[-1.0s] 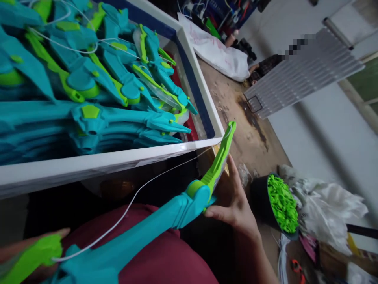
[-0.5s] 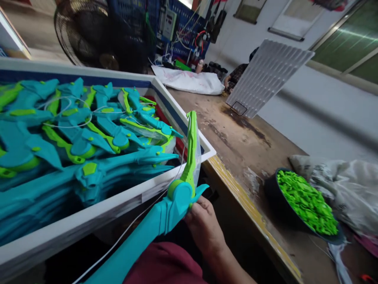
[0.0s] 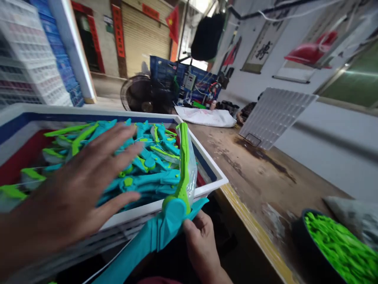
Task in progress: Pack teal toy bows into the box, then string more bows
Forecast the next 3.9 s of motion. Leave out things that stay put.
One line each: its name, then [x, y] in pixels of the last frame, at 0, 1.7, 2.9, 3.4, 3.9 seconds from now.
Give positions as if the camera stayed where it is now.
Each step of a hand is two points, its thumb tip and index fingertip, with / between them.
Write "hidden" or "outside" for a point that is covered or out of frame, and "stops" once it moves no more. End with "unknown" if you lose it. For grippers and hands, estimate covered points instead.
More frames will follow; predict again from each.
teal and green toy bow with white string: [127, 259] [81, 255] [123, 184] [124, 185] [127, 187]
left hand: [142, 184]/[153, 145] outside/[29, 218] unknown
right hand: [182, 216]/[174, 214] [175, 191]/[163, 183] [146, 174]/[144, 183] [147, 167]/[149, 173] [148, 169]/[148, 172]

